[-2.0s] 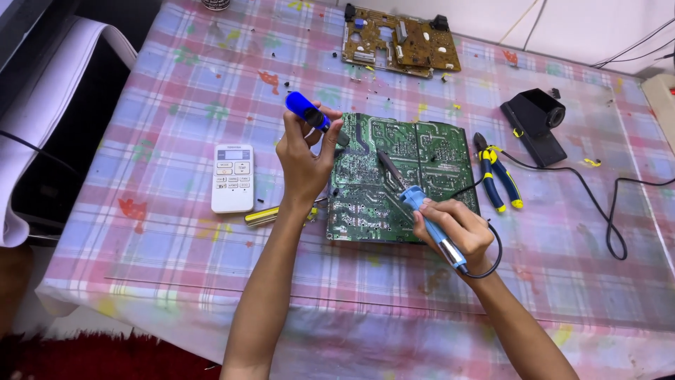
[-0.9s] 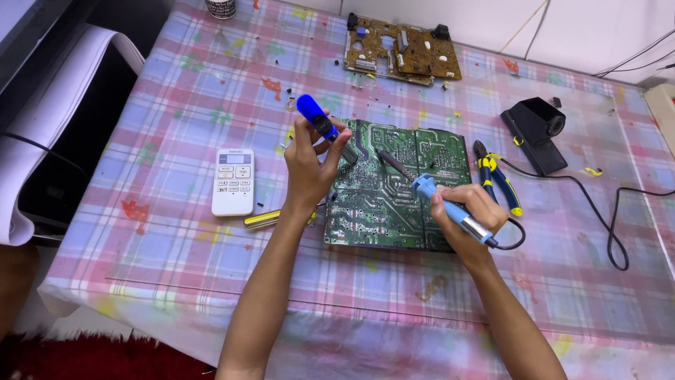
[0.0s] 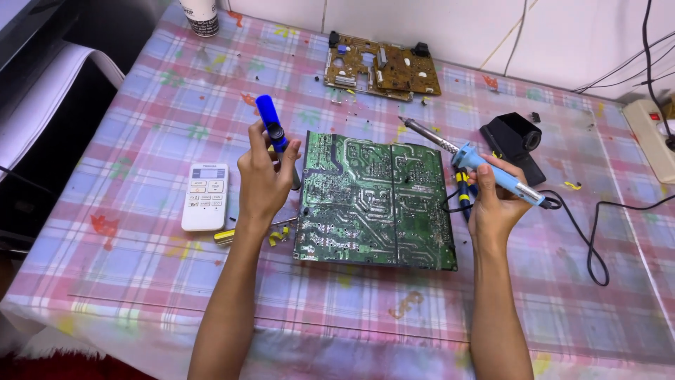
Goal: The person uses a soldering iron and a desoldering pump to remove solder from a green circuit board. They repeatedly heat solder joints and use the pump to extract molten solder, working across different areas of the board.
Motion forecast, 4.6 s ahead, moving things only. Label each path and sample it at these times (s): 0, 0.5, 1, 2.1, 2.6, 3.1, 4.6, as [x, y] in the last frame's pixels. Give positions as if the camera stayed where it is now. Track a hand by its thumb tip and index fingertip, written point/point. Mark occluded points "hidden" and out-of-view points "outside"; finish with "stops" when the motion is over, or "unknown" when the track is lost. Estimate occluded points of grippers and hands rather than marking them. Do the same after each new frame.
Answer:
light blue soldering iron: [470, 159] [449, 169] [456, 169] [416, 193] [436, 188] [448, 202] [417, 195]
right hand: [485, 163]/[490, 161] [457, 170]/[467, 167] [469, 169]/[474, 164] [429, 187]/[430, 186] [452, 184]/[452, 186] [470, 186]/[463, 194] [412, 188]/[415, 183]

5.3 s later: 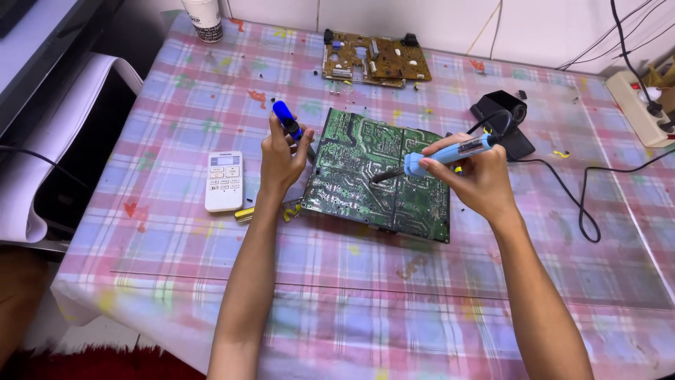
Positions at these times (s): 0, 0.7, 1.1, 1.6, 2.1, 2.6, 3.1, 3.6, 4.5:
light blue soldering iron: [421, 163] [439, 157] [444, 156] [499, 136] [520, 133] [509, 137] [484, 142] [461, 154] [460, 154]
blue and silver desoldering pump: [294, 130] [291, 126] [289, 129] [295, 124] [449, 220] [435, 213] [443, 192] [317, 122] [339, 120]
green circuit board: [380, 173] [380, 173] [380, 173] [380, 173] [381, 169] [381, 166] [382, 158] stops
left hand: [311, 131]/[296, 120] [309, 125]/[293, 113] [300, 124]/[290, 114] [309, 125]/[295, 114] [459, 212]/[474, 224] [447, 210]/[462, 217] [436, 191]/[461, 176] [326, 114]/[319, 109] [349, 127]/[330, 107]
right hand: [424, 161]/[424, 154] [448, 145]/[449, 144] [456, 141]/[454, 146] [523, 134]/[516, 139] [546, 134]/[537, 139] [533, 135]/[526, 139] [506, 138]/[499, 141] [478, 141]/[475, 149] [474, 144]/[472, 150]

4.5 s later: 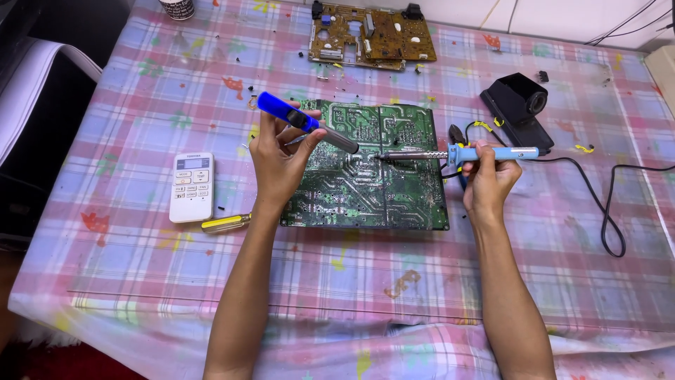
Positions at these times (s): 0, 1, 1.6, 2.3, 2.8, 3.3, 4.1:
light blue soldering iron: [461, 154] [460, 151] [466, 153] [463, 154] [465, 154] [479, 151] [471, 154]
blue and silver desoldering pump: [309, 123] [329, 132] [329, 132] [333, 134] [338, 136] [359, 134] [226, 138]
left hand: [322, 131]/[296, 108] [339, 140]/[318, 118] [341, 142]/[320, 120] [345, 143]/[324, 121] [349, 144]/[329, 122] [372, 148]/[362, 123] [171, 123]/[204, 122]
right hand: [478, 143]/[475, 149] [475, 138]/[472, 144] [484, 138]/[480, 146] [483, 138]/[478, 145] [484, 138]/[478, 145] [503, 138]/[497, 145] [492, 139]/[489, 147]

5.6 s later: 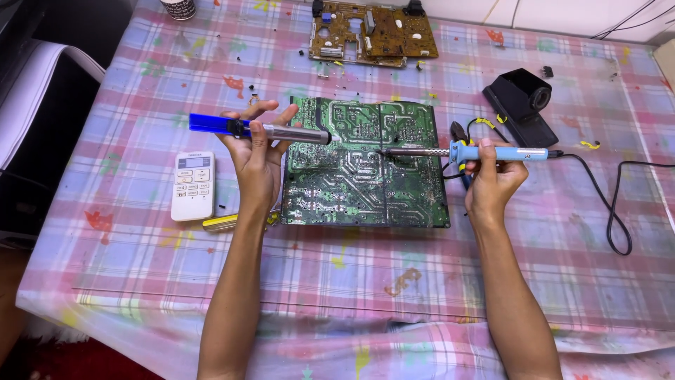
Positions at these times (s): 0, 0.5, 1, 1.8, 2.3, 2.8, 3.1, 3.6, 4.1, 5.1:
light blue soldering iron: [464, 153] [464, 151] [464, 153] [450, 155] [447, 154] [448, 155] [432, 126] [394, 97] [397, 105] [391, 93]
blue and silver desoldering pump: [262, 130] [287, 133] [293, 136] [292, 137] [291, 135] [289, 136] [275, 133] [284, 134] [299, 139] [294, 137]
left hand: [254, 122]/[241, 116] [296, 128]/[277, 117] [308, 136]/[283, 121] [308, 135]/[284, 122] [308, 136]/[285, 122] [306, 135]/[280, 121] [293, 130]/[266, 117] [299, 134]/[276, 122] [315, 143]/[294, 127] [312, 142]/[291, 125]
right hand: [483, 137]/[480, 146] [480, 137]/[478, 145] [483, 139]/[478, 145] [466, 141]/[462, 146] [464, 142]/[461, 147] [465, 141]/[462, 148] [437, 111]/[444, 113] [385, 85]/[396, 89] [392, 99]/[394, 94] [387, 83]/[396, 81]

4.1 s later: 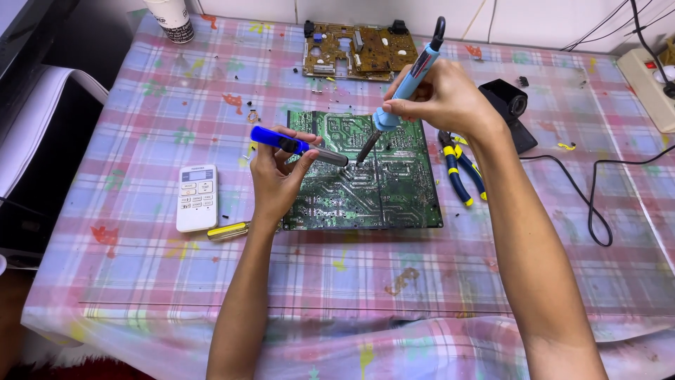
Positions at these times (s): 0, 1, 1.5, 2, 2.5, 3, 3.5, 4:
light blue soldering iron: [389, 113] [384, 103] [377, 123] [445, 152] [480, 144] [435, 142] [426, 127] [391, 100]
blue and silver desoldering pump: [301, 147] [296, 145] [288, 143] [355, 225] [354, 220] [315, 121] [297, 124] [294, 124]
green circuit board: [360, 171] [360, 171] [362, 199] [358, 196] [356, 175] [355, 155] stops
left hand: [315, 150]/[296, 136] [313, 149]/[293, 134] [305, 149]/[283, 132] [373, 243]/[382, 214] [380, 230]/[390, 226] [333, 119]/[314, 111] [311, 121]/[293, 112] [308, 120]/[293, 113]
right hand: [384, 107]/[387, 103] [379, 93]/[387, 91] [369, 109]/[391, 110] [457, 137]/[456, 142] [500, 135]/[495, 139] [449, 130]/[448, 134] [437, 112]/[434, 118] [390, 91]/[389, 89]

